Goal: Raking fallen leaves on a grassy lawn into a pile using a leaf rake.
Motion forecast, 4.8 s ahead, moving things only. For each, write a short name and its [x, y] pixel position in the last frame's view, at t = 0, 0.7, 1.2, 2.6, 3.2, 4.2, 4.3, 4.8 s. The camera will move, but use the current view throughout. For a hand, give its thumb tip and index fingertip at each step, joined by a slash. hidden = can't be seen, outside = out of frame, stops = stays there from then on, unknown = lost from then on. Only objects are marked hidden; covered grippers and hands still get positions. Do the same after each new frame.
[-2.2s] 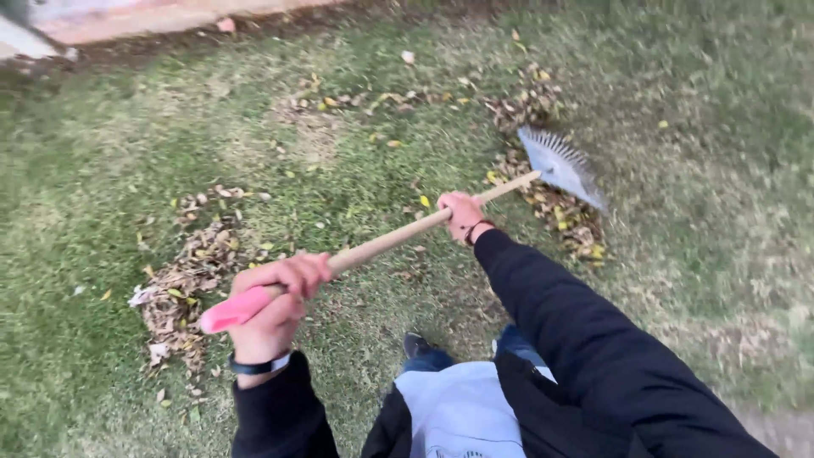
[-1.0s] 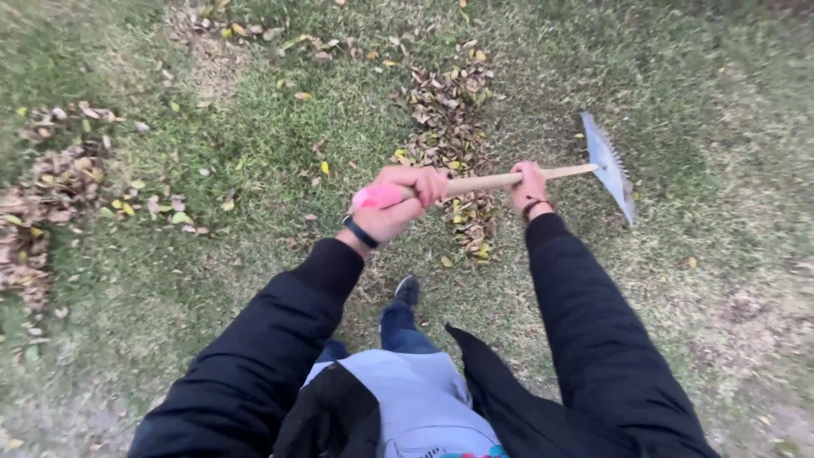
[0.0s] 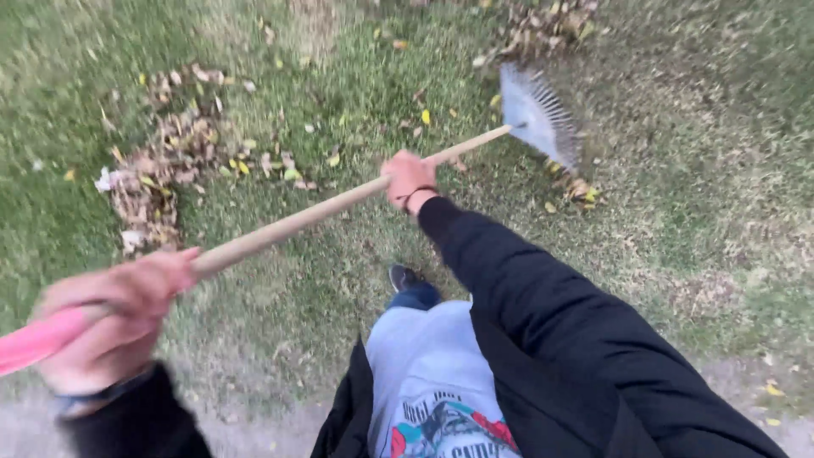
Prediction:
leaf rake with wooden handle and pink grip: [350, 198] [600, 189] [671, 189] [332, 239] [414, 277] outside [20, 217] [74, 270]
heap of dry brown and yellow leaves: [544, 45] [502, 87] [502, 87] [502, 87] [502, 87] [226, 102] [245, 104] [249, 161]
left hand: [141, 322]/[151, 329] [500, 269]/[498, 263] [659, 215]/[648, 213] [74, 299]/[71, 307] [275, 360]/[278, 362] outside outside outside
right hand: [378, 182]/[391, 187] [594, 183]/[588, 184] [661, 193]/[656, 189] [400, 222]/[389, 221] [463, 246]/[463, 243] [136, 200]/[129, 203] [145, 207]/[140, 203] [168, 249]/[161, 243]

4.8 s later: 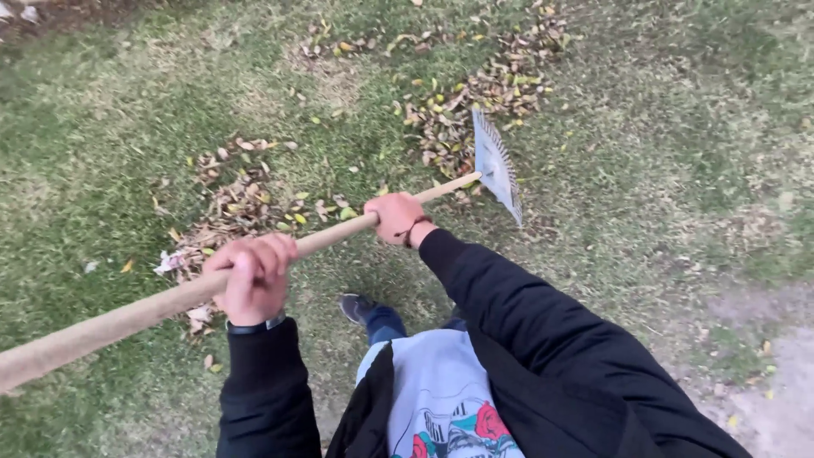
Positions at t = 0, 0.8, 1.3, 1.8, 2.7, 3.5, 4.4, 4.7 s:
leaf rake with wooden handle and pink grip: [356, 225] [488, 225] [316, 227] [128, 245] [544, 154] [383, 183] [45, 248] [194, 191]
heap of dry brown and yellow leaves: [483, 99] [528, 114] [347, 95] [152, 96] [425, 123] [425, 123] [213, 98] [446, 98]
left hand: [249, 256]/[261, 281] [449, 237]/[449, 263] [215, 231]/[223, 255] outside [497, 144]/[505, 152] [309, 184]/[310, 183] outside outside
right hand: [383, 222]/[373, 219] [495, 221]/[493, 219] [357, 219]/[356, 220] [206, 241]/[204, 239] [560, 167]/[553, 170] [415, 192]/[410, 178] [131, 247]/[140, 245] [256, 198]/[258, 193]

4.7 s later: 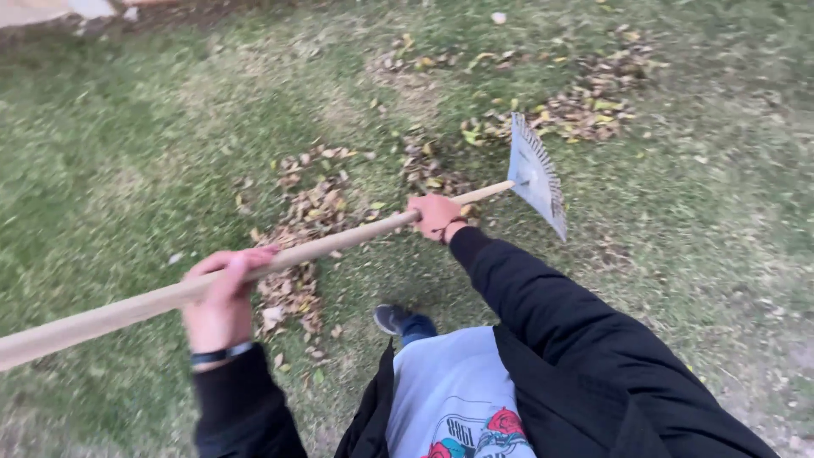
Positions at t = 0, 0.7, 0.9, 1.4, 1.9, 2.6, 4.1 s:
leaf rake with wooden handle and pink grip: [397, 220] [702, 163] [700, 140] [688, 77] outside [695, 18] [686, 31]
left hand: [249, 263]/[257, 266] [666, 159]/[681, 177] [650, 132]/[662, 151] [642, 43]/[655, 61] outside outside [685, 6]/[684, 3]
right hand: [414, 223]/[415, 218] [668, 171]/[669, 171] [674, 151]/[669, 152] [668, 105]/[664, 103] [717, 33]/[715, 32] [663, 60]/[667, 43] [659, 65]/[661, 62]

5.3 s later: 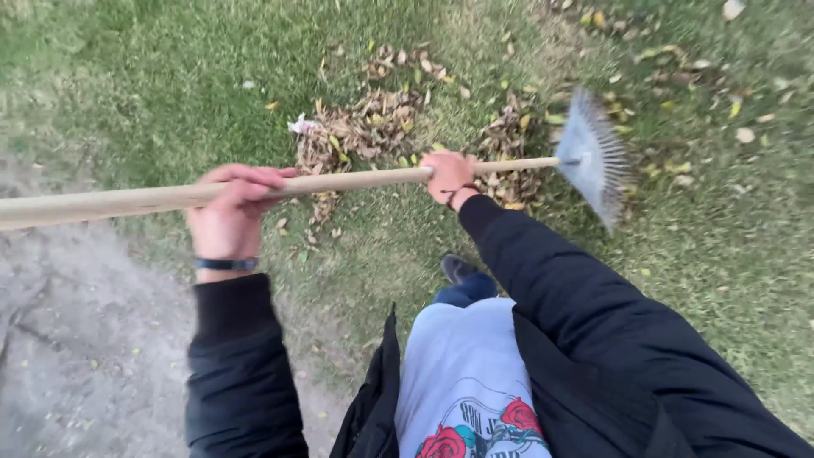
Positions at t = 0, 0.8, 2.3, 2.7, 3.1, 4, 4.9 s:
leaf rake with wooden handle and pink grip: [407, 176] [729, 199] [273, 137] [363, 156] [525, 179] [230, 110] [326, 136]
heap of dry brown and yellow leaves: [519, 150] [768, 155] [427, 155] [496, 136] [496, 136] [336, 114] [442, 119]
left hand: [268, 187]/[272, 184] [649, 173]/[654, 166] [54, 151]/[53, 141] [134, 149]/[139, 136] [405, 157]/[409, 150] [62, 100]/[60, 90] [90, 102]/[95, 89]
right hand: [435, 176]/[423, 169] [707, 209]/[694, 199] [340, 145]/[335, 151] [410, 165]/[402, 164] [556, 192]/[549, 184] [304, 135]/[302, 132] [386, 153]/[384, 152]

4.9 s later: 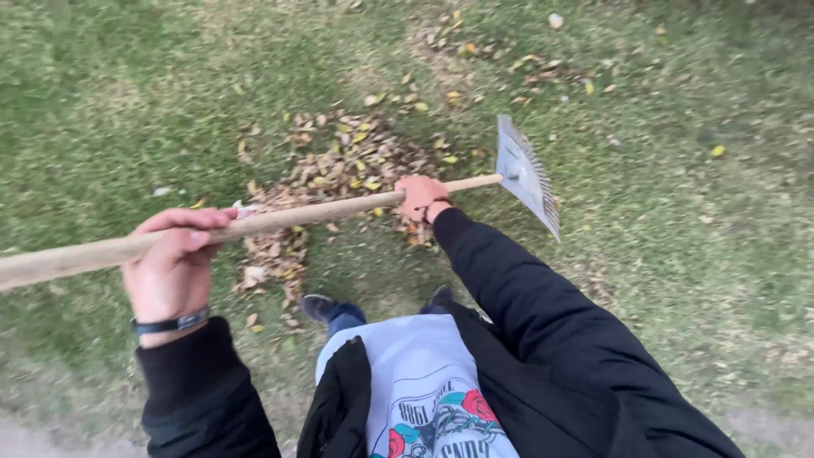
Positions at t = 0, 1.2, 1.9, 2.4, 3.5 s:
leaf rake with wooden handle and pink grip: [382, 200] outside outside outside outside
left hand: [201, 242]/[204, 227] outside outside outside outside
right hand: [404, 201]/[401, 201] [762, 112]/[750, 110] [805, 22]/[798, 20] outside outside

